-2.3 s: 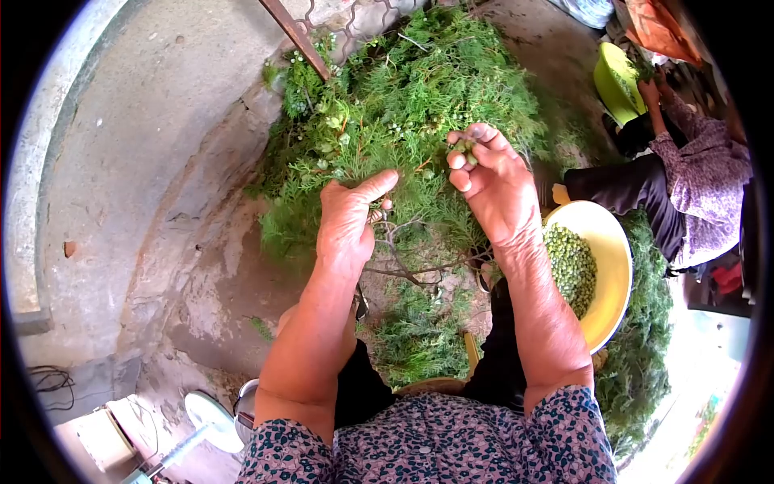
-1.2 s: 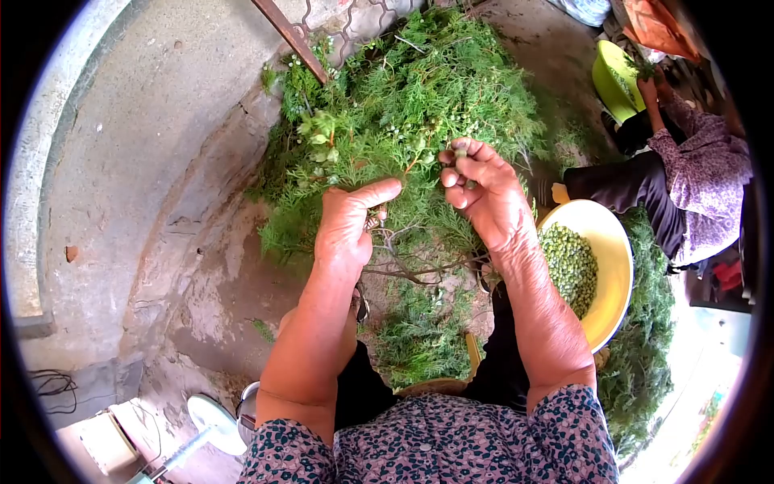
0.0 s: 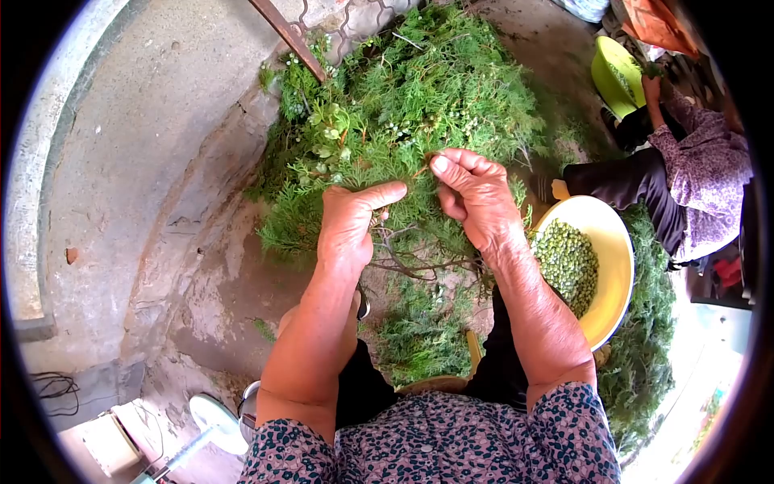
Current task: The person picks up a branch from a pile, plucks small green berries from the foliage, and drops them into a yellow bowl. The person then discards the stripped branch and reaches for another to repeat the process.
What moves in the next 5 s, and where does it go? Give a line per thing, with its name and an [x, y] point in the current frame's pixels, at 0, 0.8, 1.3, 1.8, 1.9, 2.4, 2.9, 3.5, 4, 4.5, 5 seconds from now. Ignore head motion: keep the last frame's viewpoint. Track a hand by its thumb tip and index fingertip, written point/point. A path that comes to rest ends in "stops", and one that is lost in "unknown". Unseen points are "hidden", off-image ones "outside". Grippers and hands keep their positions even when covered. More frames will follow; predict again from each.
green cypress branch with berries: [377, 194] [385, 220] [374, 363] [408, 447] [415, 445] [454, 392] [457, 390] [444, 376] [434, 375] [439, 377] [441, 374]
left hand: [404, 185]/[396, 178] [362, 216]/[366, 209] [391, 387]/[415, 290] [427, 481]/[450, 377] [445, 476]/[461, 380] [434, 384]/[454, 347] [442, 369]/[451, 344] [469, 391]/[452, 368] [453, 373]/[438, 353] [461, 369]/[445, 350] [459, 372]/[448, 351]
right hand: [440, 154]/[432, 156] [619, 256]/[614, 243] [617, 298]/[614, 280] [429, 437]/[427, 418] [438, 435]/[439, 416] [614, 348]/[635, 326] [487, 407]/[491, 381] [467, 381]/[470, 371] [503, 372]/[512, 343] [487, 408]/[500, 392] [520, 399]/[513, 390]

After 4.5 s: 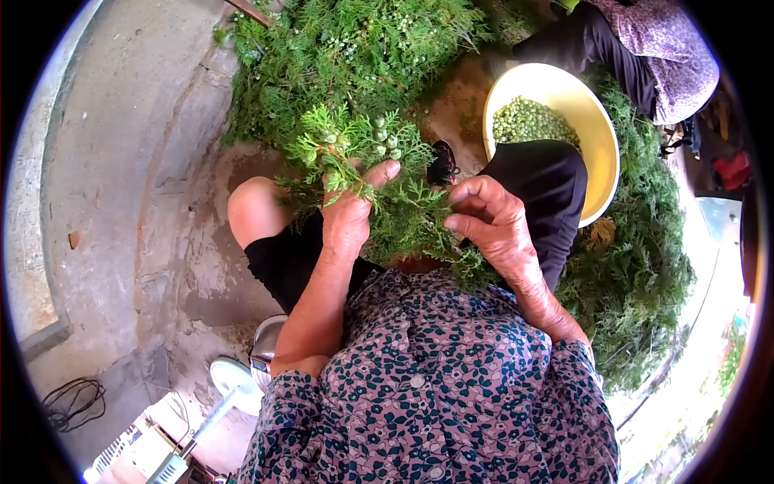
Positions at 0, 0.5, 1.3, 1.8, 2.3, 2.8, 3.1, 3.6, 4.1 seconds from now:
left hand: [395, 169]/[377, 158] [393, 172]/[382, 160] [409, 181]/[393, 171] [411, 181]/[402, 166] [409, 182]/[388, 173] [408, 189]/[393, 180] [417, 177]/[397, 171] [411, 188]/[404, 178] [419, 186]/[414, 177]
right hand: [447, 224]/[454, 198] [471, 185]/[461, 180] [448, 160]/[451, 145] [434, 160]/[427, 158] [412, 181]/[414, 163] [467, 146]/[457, 147] [433, 169]/[432, 155] [460, 152]/[450, 151] [428, 162]/[421, 164]

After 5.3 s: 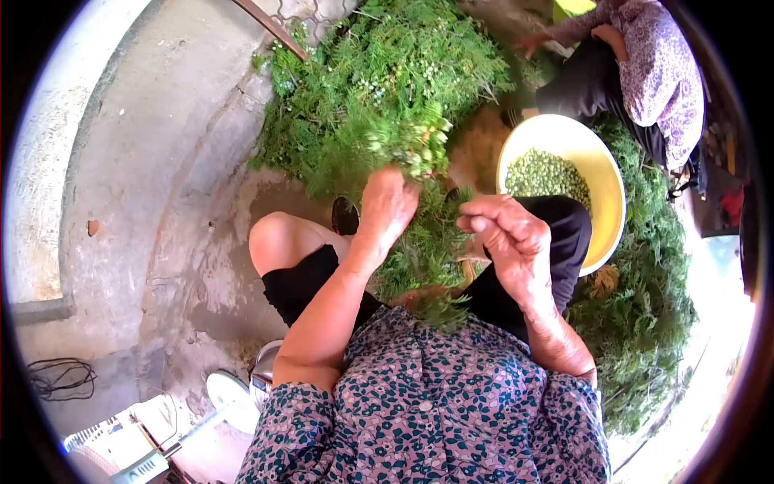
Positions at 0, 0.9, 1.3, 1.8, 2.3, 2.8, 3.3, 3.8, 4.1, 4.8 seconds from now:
green cypress branch with berries: [405, 194] [400, 219] [414, 218] [408, 232] [396, 234] [388, 234] [384, 235] [383, 234] [385, 241] [390, 240]
left hand: [413, 189]/[407, 184] [412, 221]/[416, 214] [427, 248]/[437, 222] [423, 224]/[418, 203] [426, 222]/[416, 199] [417, 217]/[416, 213] [411, 223]/[415, 220] [409, 218]/[412, 214] [418, 221]/[426, 231] [401, 205]/[407, 202]
right hand: [475, 225]/[468, 212] [484, 152]/[473, 146] [449, 168]/[446, 157] [444, 198]/[438, 179] [430, 206]/[429, 187] [437, 209]/[429, 197] [459, 191]/[441, 200] [431, 219]/[426, 212] [467, 176]/[461, 171] [427, 197]/[429, 183]

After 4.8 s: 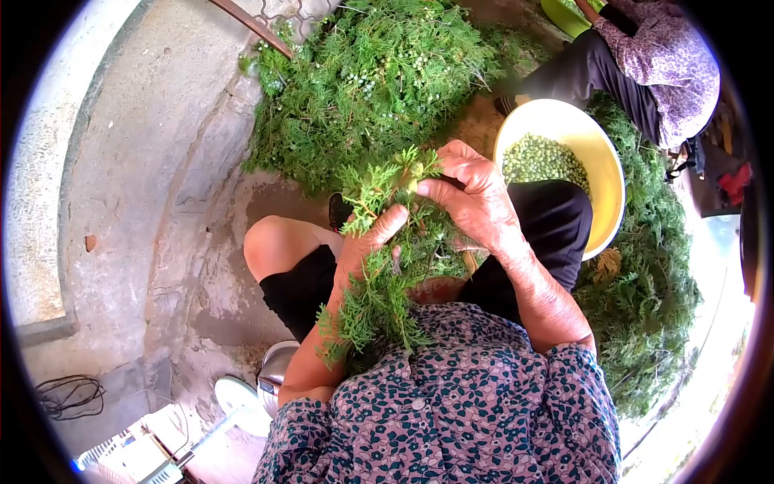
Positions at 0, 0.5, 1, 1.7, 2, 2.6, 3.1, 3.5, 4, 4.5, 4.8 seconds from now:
green cypress branch with berries: [387, 236] [376, 242] [381, 245] [389, 252] [390, 252] [394, 253] [389, 250] [391, 252] [372, 253] [353, 241] [345, 243]
left hand: [396, 199]/[402, 195] [388, 208]/[404, 228] [408, 222]/[430, 223] [410, 232]/[419, 262] [412, 232]/[434, 245] [405, 245]/[428, 231] [410, 239]/[419, 251] [416, 226]/[424, 238] [402, 240]/[417, 235] [361, 189]/[383, 190] [349, 188]/[358, 177]
right hand: [422, 190]/[424, 175] [442, 172]/[438, 174] [415, 210]/[398, 175] [418, 229]/[400, 202] [428, 225]/[409, 204] [453, 213]/[425, 181] [454, 197]/[433, 177] [445, 190]/[442, 178] [608, 181]/[610, 164] [530, 178]/[528, 166] [390, 266]/[398, 241]

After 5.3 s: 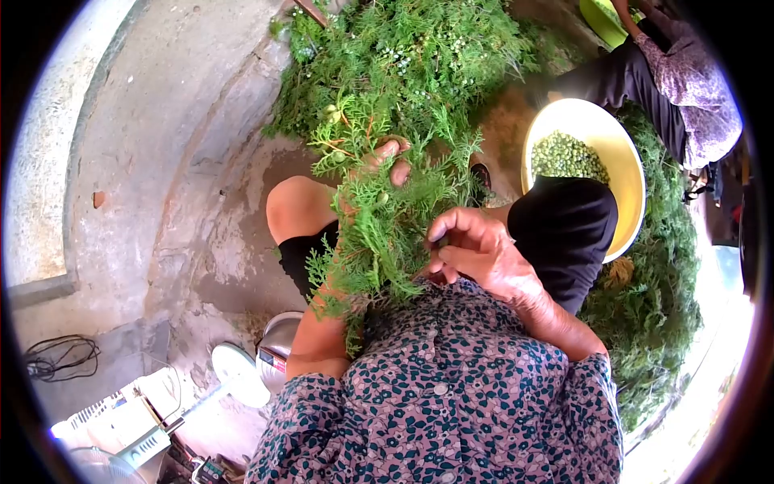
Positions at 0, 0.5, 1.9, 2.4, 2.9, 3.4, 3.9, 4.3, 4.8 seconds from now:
green cypress branch with berries: [381, 208] [396, 202] [327, 168] [334, 122] [356, 39] [341, 26] [369, 39] [381, 32] [404, 44]
left hand: [396, 149]/[408, 150] [414, 157]/[420, 160] [268, 125]/[298, 97] [261, 95]/[274, 87] [344, 28]/[351, 27] outside [367, 9]/[366, 16] [373, 40]/[369, 35] [398, 51]/[396, 44]
right hand: [437, 247]/[433, 240] [407, 219]/[417, 193] [639, 174]/[643, 158] [527, 127]/[520, 123] [457, 22]/[463, 2] [450, 23]/[459, 9] outside [383, 21]/[391, 18] [414, 19]/[413, 22]

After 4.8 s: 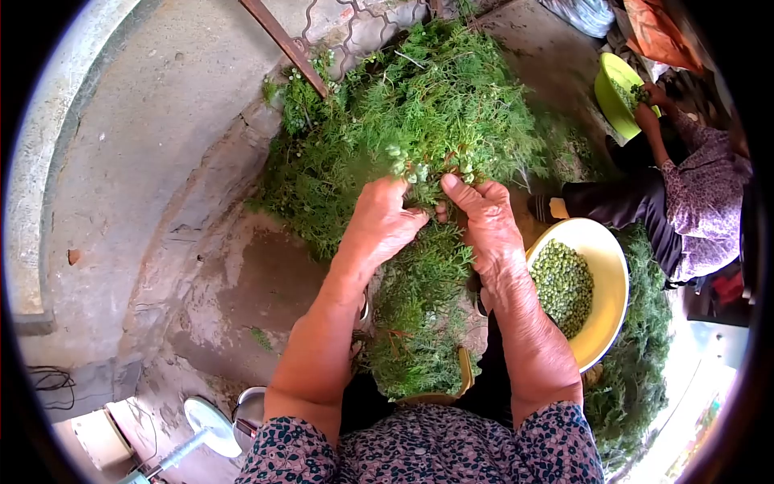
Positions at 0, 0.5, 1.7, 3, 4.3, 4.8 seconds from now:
green cypress branch with berries: [423, 206] [430, 205] [425, 205] [447, 213] [436, 212] [430, 214]
left hand: [413, 207]/[412, 193] [435, 192]/[432, 193] [425, 186]/[422, 182] [447, 202]/[445, 193] [441, 206]/[424, 191] [429, 206]/[414, 192]
right hand: [445, 179]/[442, 179] [466, 166]/[466, 169] [454, 176]/[461, 163] [505, 163]/[504, 164] [507, 158]/[497, 163] [544, 151]/[537, 153]

